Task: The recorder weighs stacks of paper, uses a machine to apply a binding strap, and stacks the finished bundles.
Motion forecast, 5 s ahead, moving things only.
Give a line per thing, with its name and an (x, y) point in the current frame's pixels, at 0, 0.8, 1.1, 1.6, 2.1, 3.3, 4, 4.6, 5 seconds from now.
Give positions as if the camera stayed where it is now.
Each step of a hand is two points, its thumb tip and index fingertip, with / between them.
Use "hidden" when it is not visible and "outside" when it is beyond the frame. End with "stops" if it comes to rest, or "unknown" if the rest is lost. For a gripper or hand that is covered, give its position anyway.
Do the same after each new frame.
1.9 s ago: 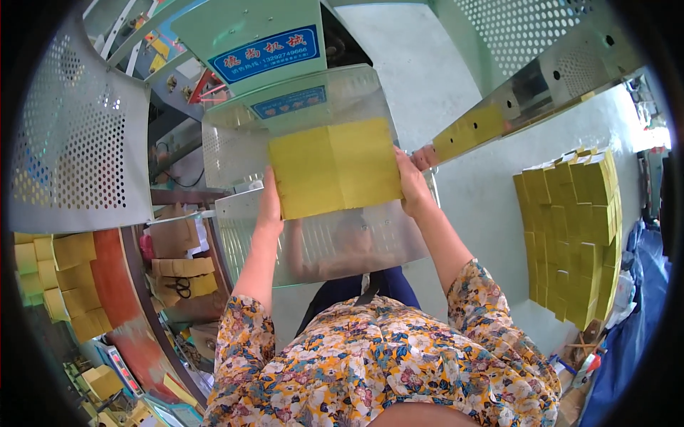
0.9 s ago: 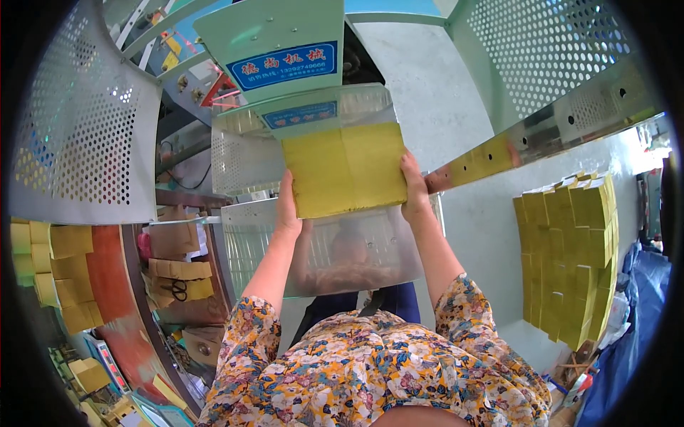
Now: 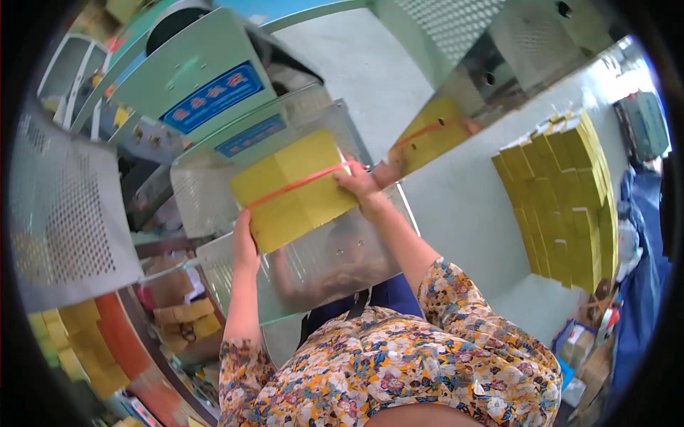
yellow paper stack: (296, 190) (270, 200) (288, 220) (294, 256) (294, 261) (457, 298) (570, 253) (587, 211) (583, 213)
left hand: (244, 217)/(253, 205) (234, 213)/(242, 199) (238, 242)/(250, 231) (247, 276)/(260, 267) (228, 281)/(235, 280) (445, 281)/(450, 278) (577, 234)/(572, 234) (592, 199)/(586, 193) (587, 204)/(585, 188)
right hand: (317, 187)/(321, 176) (305, 179)/(308, 157) (318, 211)/(319, 194) (358, 231)/(342, 231) (356, 233)/(354, 218) (480, 297)/(474, 288) (572, 274)/(568, 268) (591, 228)/(587, 224) (585, 230)/(581, 227)

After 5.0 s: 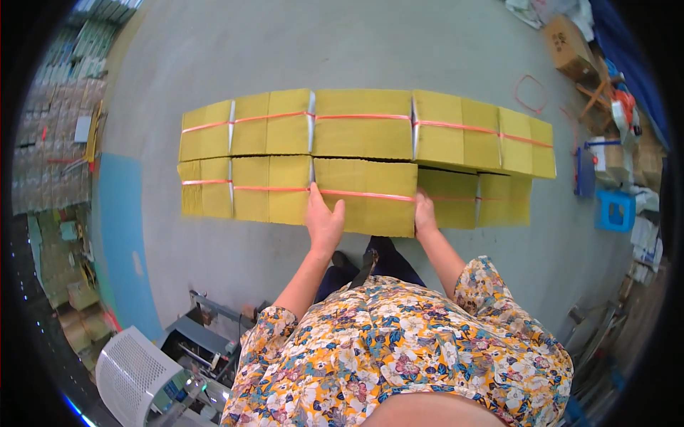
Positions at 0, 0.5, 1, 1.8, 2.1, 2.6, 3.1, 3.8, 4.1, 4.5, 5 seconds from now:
yellow paper stack: (364, 196) (384, 179) hidden hidden hidden hidden hidden hidden hidden hidden hidden
left hand: (339, 202)/(311, 184) (355, 213)/(335, 189) (323, 367)/(315, 362) outside/(322, 426) outside outside outside outside stops
right hand: (417, 189)/(406, 187) (433, 184)/(425, 186) (345, 256)/(345, 257) (287, 404)/(290, 404) (296, 426)/(299, 426) outside outside outside stops

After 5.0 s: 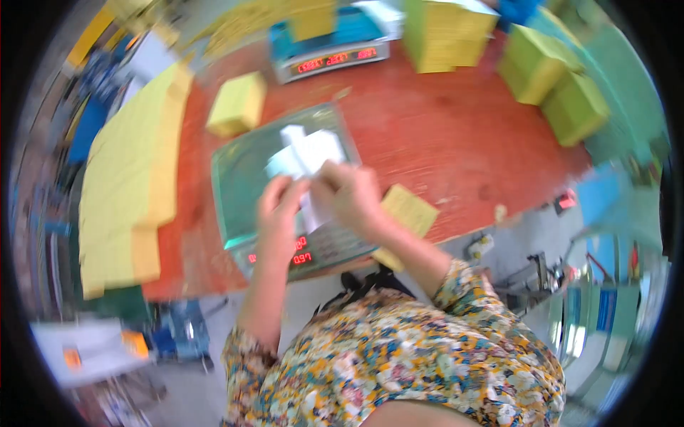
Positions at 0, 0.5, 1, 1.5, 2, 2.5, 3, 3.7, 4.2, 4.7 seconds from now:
yellow paper stack: (575, 108) (575, 108) (575, 108) (575, 108) (575, 108) (573, 113) (566, 127) (542, 178) (545, 318) (529, 359)
white paper sheet: (301, 176) (462, 188) (595, 92) (578, 90) (577, 90) (573, 93) (577, 110) (557, 153) (544, 284) (542, 308)
white paper sheet: (314, 165) (486, 178) (530, 166) (536, 167) (536, 167) (568, 170) (553, 158) (518, 230) (538, 365) (532, 401)
left hand: (302, 183)/(303, 188) (432, 199)/(432, 198) (584, 82)/(581, 78) (574, 85)/(565, 67) (570, 87)/(567, 81) (580, 86)/(569, 74) (581, 105)/(574, 95) (556, 154)/(553, 132) (545, 291)/(552, 273) (526, 337)/(527, 331)
right hand: (318, 181)/(329, 184) (499, 182)/(501, 173) (540, 174)/(540, 171) (542, 174)/(544, 170) (541, 174)/(543, 170) (573, 169)/(573, 161) (561, 164)/(560, 157) (524, 232)/(525, 222) (540, 361)/(542, 359) (528, 398)/(529, 398)

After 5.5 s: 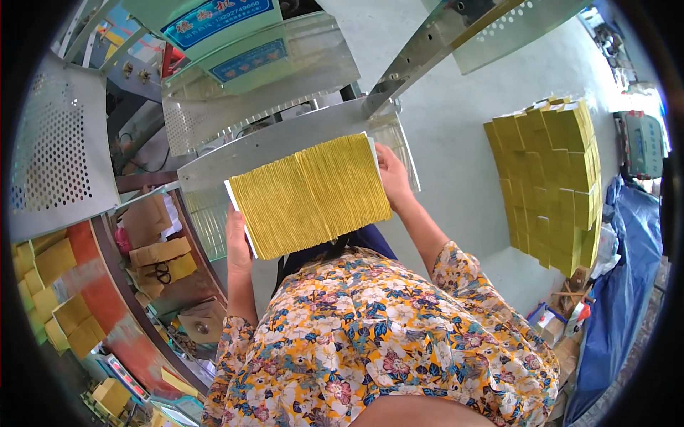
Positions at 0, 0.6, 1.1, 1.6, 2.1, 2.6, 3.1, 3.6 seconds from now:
yellow paper stack: (309, 195) (307, 196) (304, 197) (308, 197) (309, 197) (316, 198) (313, 198) (305, 167)
white paper sheet: (239, 218) (232, 204) hidden hidden hidden hidden hidden hidden
white paper sheet: (375, 158) (375, 173) (375, 156) (370, 151) (371, 151) (373, 151) (374, 151) hidden
right hand: (366, 168)/(366, 151) (377, 165)/(363, 160) (380, 164)/(369, 156) (374, 161)/(368, 166) (378, 161)/(365, 158) (380, 160)/(368, 152) (374, 162)/(364, 159) (373, 130)/(358, 123)

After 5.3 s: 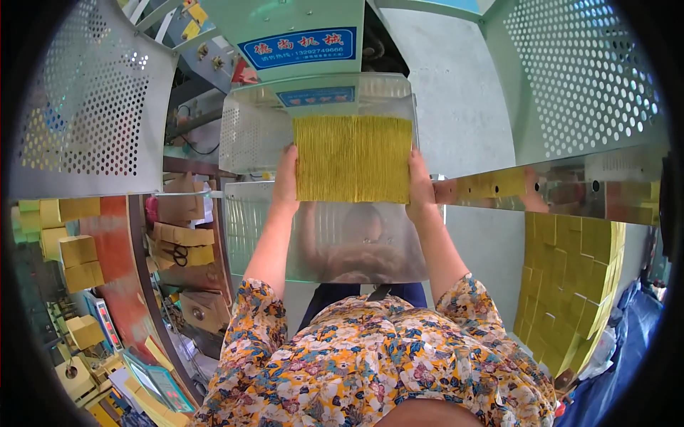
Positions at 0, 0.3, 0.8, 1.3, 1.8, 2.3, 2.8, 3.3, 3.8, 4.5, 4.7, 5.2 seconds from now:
yellow paper stack: (353, 159) (352, 166) (365, 168) (344, 164) (346, 178) (358, 151) (407, 97) (321, 211) (319, 219) (323, 218) stops
white paper sheet: hidden hidden (424, 174) (413, 173) (401, 172) (409, 164) (398, 188) (383, 217) (377, 231) (383, 225) (382, 229) (377, 229)
left hand: (292, 149)/(305, 144) (295, 156)/(307, 151) (305, 171)/(317, 163) (296, 159)/(312, 154) (296, 180)/(310, 174) (321, 120)/(332, 126) (396, 59)/(401, 69) (267, 205)/(282, 201) (259, 212)/(277, 208) (259, 210)/(266, 202) (259, 206)/(270, 202) (260, 190)/(281, 188)
right hand: (413, 153)/(406, 144) (404, 161)/(404, 145) (387, 179)/(404, 152) (373, 166)/(396, 141) (376, 184)/(394, 160) (388, 164)/(397, 153) (428, 128)/(438, 122) (359, 225)/(376, 198) (373, 236)/(381, 226) (378, 252)/(383, 253) (386, 246)/(385, 241) (383, 216)/(383, 192)

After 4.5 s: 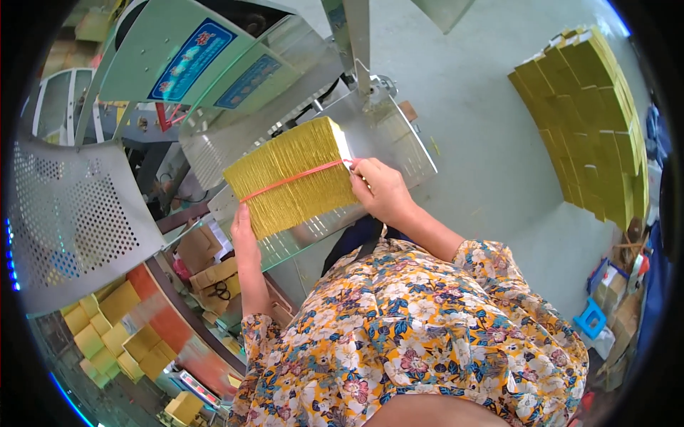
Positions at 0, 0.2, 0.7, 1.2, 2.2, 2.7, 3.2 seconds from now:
yellow paper stack: (292, 177) (296, 176) (297, 178) (295, 179) (299, 172) (314, 161) (320, 166)
white paper sheet: (343, 149) (350, 155) (350, 159) (348, 160) (368, 148) (378, 142) hidden
left hand: (240, 206)/(246, 196) (238, 203)/(250, 194) (231, 189)/(251, 177) (231, 191)/(250, 177) (246, 191)/(263, 176) (277, 186)/(259, 161) (281, 181)/(263, 160)
right hand: (355, 177)/(361, 176) (362, 168)/(360, 164) (347, 144)/(334, 124) (339, 134)/(337, 128) (354, 135)/(343, 127) (367, 140)/(361, 129) (368, 146)/(363, 136)

